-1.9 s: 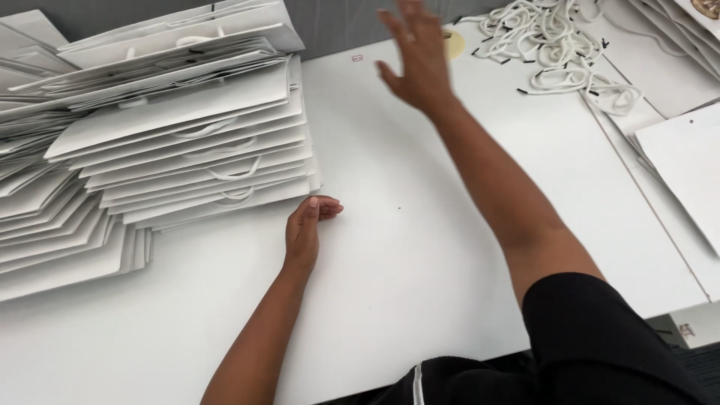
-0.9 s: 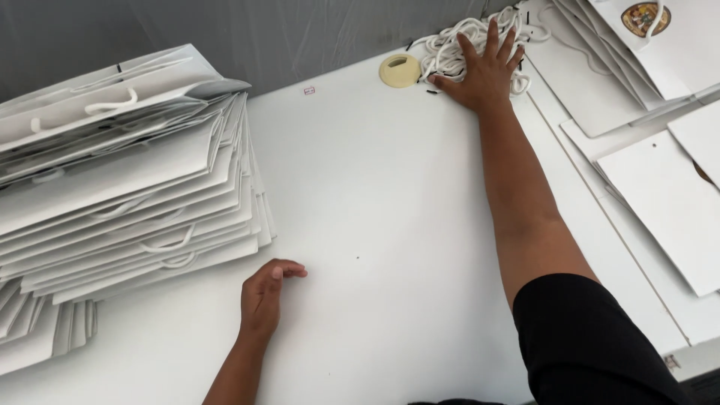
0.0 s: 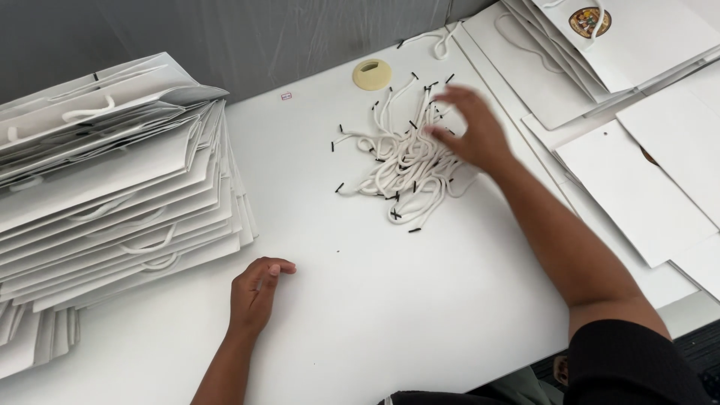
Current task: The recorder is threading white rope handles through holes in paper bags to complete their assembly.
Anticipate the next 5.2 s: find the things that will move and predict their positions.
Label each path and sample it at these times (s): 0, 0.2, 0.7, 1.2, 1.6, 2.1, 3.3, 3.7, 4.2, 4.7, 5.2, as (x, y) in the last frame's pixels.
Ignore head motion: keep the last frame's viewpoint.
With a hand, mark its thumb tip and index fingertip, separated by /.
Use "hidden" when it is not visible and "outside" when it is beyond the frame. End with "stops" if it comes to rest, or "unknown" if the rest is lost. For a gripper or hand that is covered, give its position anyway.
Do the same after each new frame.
white paper bag with round logo: (681, 141) (681, 141) (681, 141) (681, 141) (681, 141) (681, 141) (702, 189) (630, 192) (602, 205) (605, 274) (626, 267)
few flat white paper bags: (624, 197) (624, 197) (624, 197) (624, 197) (624, 197) (624, 197) (602, 204) (535, 201) (601, 223) (580, 248) (597, 266)
small stack of white bags with handles: (608, 45) (608, 45) (608, 45) (617, 47) (639, 35) (628, 70) stops
left hand: (277, 264)/(291, 271) (281, 264)/(293, 271) (272, 264)/(286, 270) (270, 264)/(283, 269) (259, 272)/(272, 278) (263, 268)/(276, 273) (437, 206)/(438, 188) (530, 238)/(504, 176) (529, 230)/(513, 205) (503, 266)/(494, 245) (520, 266)/(500, 232)
right hand: (432, 134)/(441, 96) (509, 90)/(553, 33) (647, 17)/(661, 8) (565, 76)/(601, 27) (678, 18)/(690, 21) (458, 69)/(466, 41) (630, 199)/(680, 180) (680, 205)/outside (655, 250)/(706, 261) (673, 226)/outside (686, 282)/(710, 300)

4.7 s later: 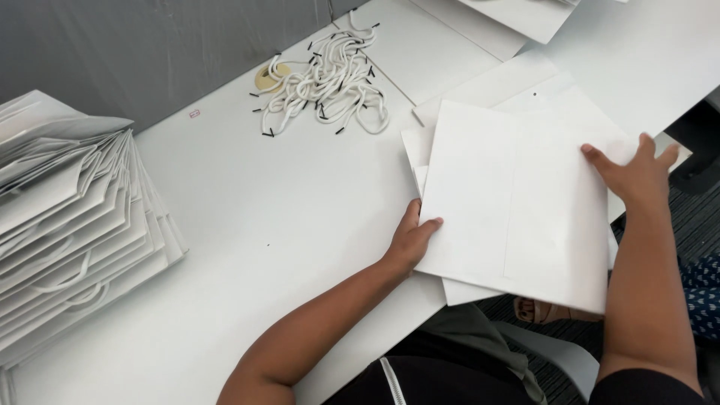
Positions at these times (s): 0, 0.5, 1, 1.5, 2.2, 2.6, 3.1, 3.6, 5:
white paper bag with round logo: (518, 202) (528, 192) (474, 230) (337, 285) (270, 264) (301, 291) (289, 281) (308, 284) (338, 258)
few flat white paper bags: (495, 186) (506, 196) (443, 229) (314, 321) (373, 382) (346, 371) stops
left hand: (439, 220)/(432, 203) (451, 215)/(431, 190) (362, 261)/(346, 235) (254, 307)/(253, 295) (211, 302)/(214, 273) (244, 316)/(228, 280) (238, 313)/(209, 281) (256, 303)/(208, 276) (297, 287)/(249, 252)
right hand: (583, 150)/(652, 137) (599, 195)/(624, 207) (540, 250)/(546, 246) (416, 268)/(434, 251) (450, 247)/(439, 249) (393, 248)/(378, 220) (328, 233)/(287, 183) (364, 171)/(360, 151) (350, 211)/(337, 184)

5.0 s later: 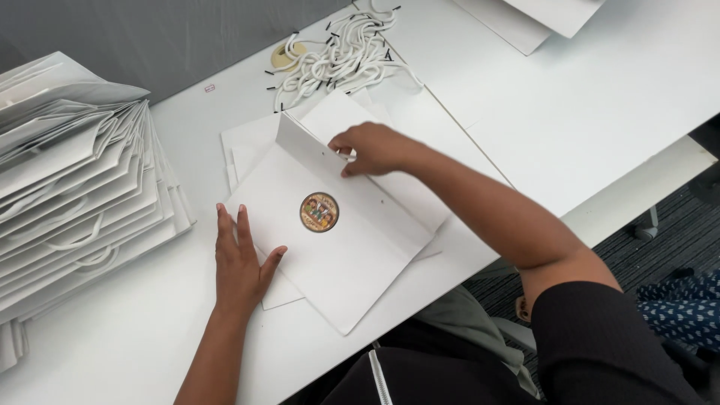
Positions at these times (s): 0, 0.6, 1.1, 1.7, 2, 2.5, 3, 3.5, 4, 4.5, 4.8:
white paper bag with round logo: (328, 219) (348, 191) (342, 185) (342, 185) (339, 186) (350, 188) (352, 182) (352, 183) (351, 180) (355, 178) (347, 199)
few flat white paper bags: (292, 231) (279, 227) (285, 263) stops
white rope handle with black tips: (349, 155) (269, 165) (391, 88) (372, 150) (363, 151) (362, 157) (349, 165) (347, 167) (343, 163) (347, 151) (355, 165)
left hand: (286, 247)/(242, 207) (278, 247)/(262, 216) (221, 246)/(222, 223) (287, 221)/(286, 202) (294, 206)/(283, 176) (294, 216)/(284, 202) (309, 235)/(302, 226) (307, 235)/(303, 223) (300, 231)/(301, 219) (291, 226)/(289, 225) (241, 230)/(239, 225)
right hand: (345, 177)/(335, 150) (292, 169)/(281, 176) (361, 89)/(375, 88) (352, 240)/(333, 216) (333, 207)/(331, 202) (326, 203)/(322, 202) (328, 214)/(315, 219) (320, 223)/(308, 224) (313, 222)/(309, 220) (320, 215)/(317, 203) (309, 199)/(303, 169)

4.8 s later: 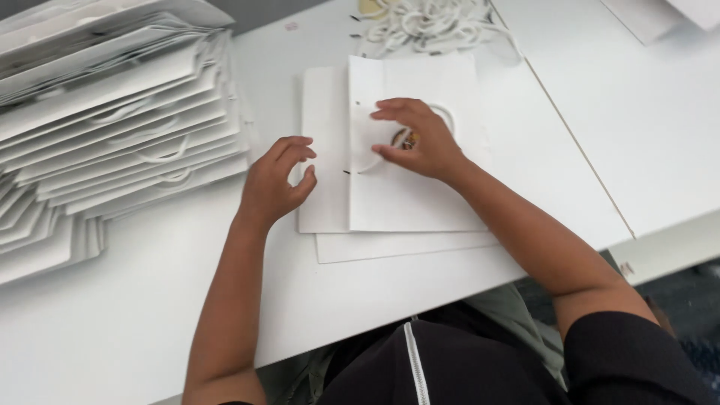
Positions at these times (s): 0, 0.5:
left hand: (305, 170)/(303, 164) outside
right hand: (375, 150)/(374, 118) outside/(258, 25)

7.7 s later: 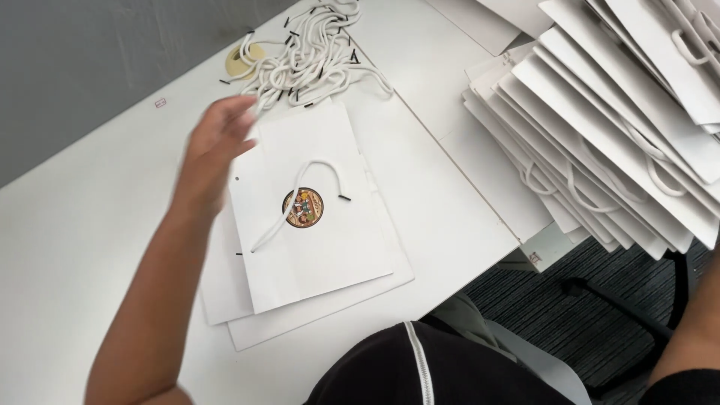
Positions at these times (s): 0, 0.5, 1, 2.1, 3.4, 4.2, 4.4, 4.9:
white paper bag with round logo: (309, 208) (309, 208) (309, 208) (341, 226) (345, 232) stops
white rope handle with black tips: (299, 180) (299, 180) (299, 180) (296, 197) (301, 212) stops
left hand: (252, 121)/(257, 103) (90, 322)/(86, 307) (158, 292)/(148, 274) (272, 216)/(269, 199) (276, 221)/(274, 211) stops

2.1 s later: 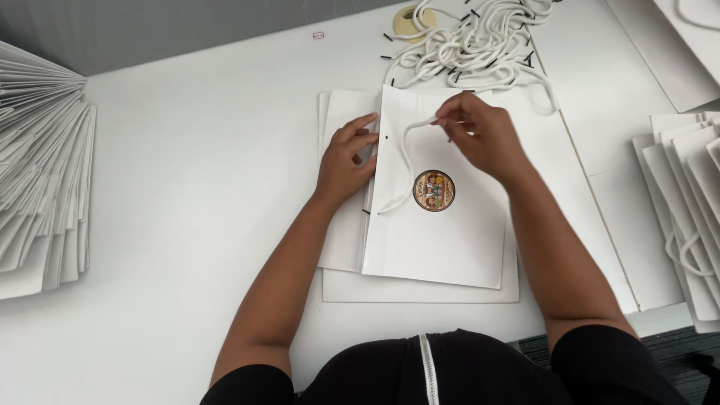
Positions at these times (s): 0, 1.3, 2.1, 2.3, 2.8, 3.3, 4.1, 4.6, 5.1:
white rope handle with black tips: (405, 146) (398, 165) (396, 169) (395, 169) (394, 168) (392, 172) (414, 145) (405, 171) (428, 136)
left hand: (381, 156)/(382, 139) (379, 163)/(379, 153) (376, 167)/(376, 155) (377, 167)/(377, 155) (375, 167)/(375, 155) (378, 168)/(376, 157) (377, 166)/(371, 154) (378, 163)/(376, 151) (379, 161)/(375, 149)
right hand: (445, 130)/(443, 122) (408, 140)/(394, 132) (397, 146)/(389, 141) (399, 147)/(390, 141) (399, 142)/(391, 135) (398, 150)/(387, 141) (426, 117)/(419, 118) (391, 143)/(409, 151) (439, 91)/(438, 104)

